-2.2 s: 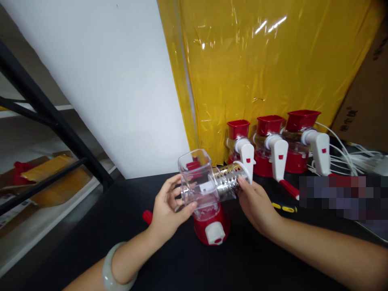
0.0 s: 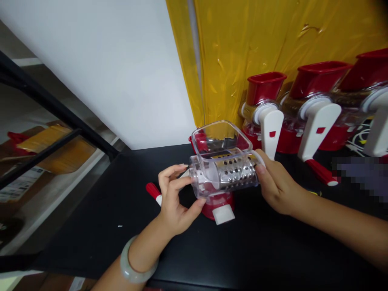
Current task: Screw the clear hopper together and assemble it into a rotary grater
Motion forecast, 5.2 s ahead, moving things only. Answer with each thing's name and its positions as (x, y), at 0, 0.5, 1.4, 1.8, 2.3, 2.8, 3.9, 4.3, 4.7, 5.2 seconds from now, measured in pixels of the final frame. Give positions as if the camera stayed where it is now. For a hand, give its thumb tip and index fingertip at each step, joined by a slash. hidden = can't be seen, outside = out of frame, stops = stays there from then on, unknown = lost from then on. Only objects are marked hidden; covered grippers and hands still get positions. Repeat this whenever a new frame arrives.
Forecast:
clear grater hopper with red base: (219, 171) (219, 172) (220, 173) (221, 172) (221, 173) (223, 164) (226, 159) stops
perforated metal grater drum: (235, 171) (233, 171) (226, 173) (223, 174) (222, 174) (225, 165) (229, 158) stops
white crank handle with red grip: (159, 199) (159, 199) (159, 199) (159, 199) (159, 199) hidden (176, 167) (177, 169) stops
left hand: (203, 196)/(193, 180) (202, 198)/(194, 179) (195, 200)/(192, 180) (184, 185)/(188, 184) (176, 188)/(176, 179) unknown
right hand: (253, 165)/(245, 170) (250, 157)/(248, 168) (246, 181)/(234, 174) (239, 198)/(228, 172) (237, 198)/(228, 182) (237, 183)/(232, 177) (237, 180)/(235, 174) stops

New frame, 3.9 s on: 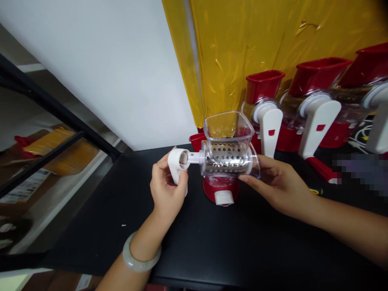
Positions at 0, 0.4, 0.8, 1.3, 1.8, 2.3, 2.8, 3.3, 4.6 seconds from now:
white crank handle with red grip: (176, 167) (177, 169) (179, 168) (179, 167) (181, 165) (180, 166) (186, 165) (186, 162) (188, 161)
left hand: (185, 169)/(175, 162) (184, 168)/(176, 157) (181, 167)/(177, 151) (183, 166)/(176, 151) (187, 167)/(177, 150) (187, 167)/(176, 150) (192, 171)/(181, 154) (181, 166)/(181, 145) (188, 176)/(183, 146)
right hand: (236, 179)/(234, 173) (236, 177)/(233, 172) (236, 176)/(234, 173) (235, 178)/(232, 171) (236, 177)/(233, 172) (236, 177)/(233, 172) (237, 176)/(234, 172) (237, 177)/(241, 181) (237, 182)/(241, 182)

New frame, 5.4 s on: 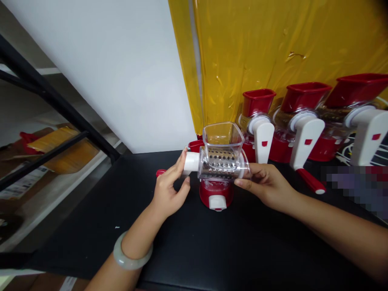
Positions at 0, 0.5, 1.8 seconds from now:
clear grater hopper with red base: (220, 166) (221, 169) (210, 163)
perforated metal grater drum: (221, 163) (222, 162) (210, 152)
white crank handle with red grip: (187, 167) (185, 168) (178, 152)
left hand: (188, 178)/(186, 150) (173, 191)/(176, 186) (172, 159)/(172, 158)
right hand: (231, 185)/(233, 185) (233, 184)/(233, 174) (215, 185)/(231, 154)

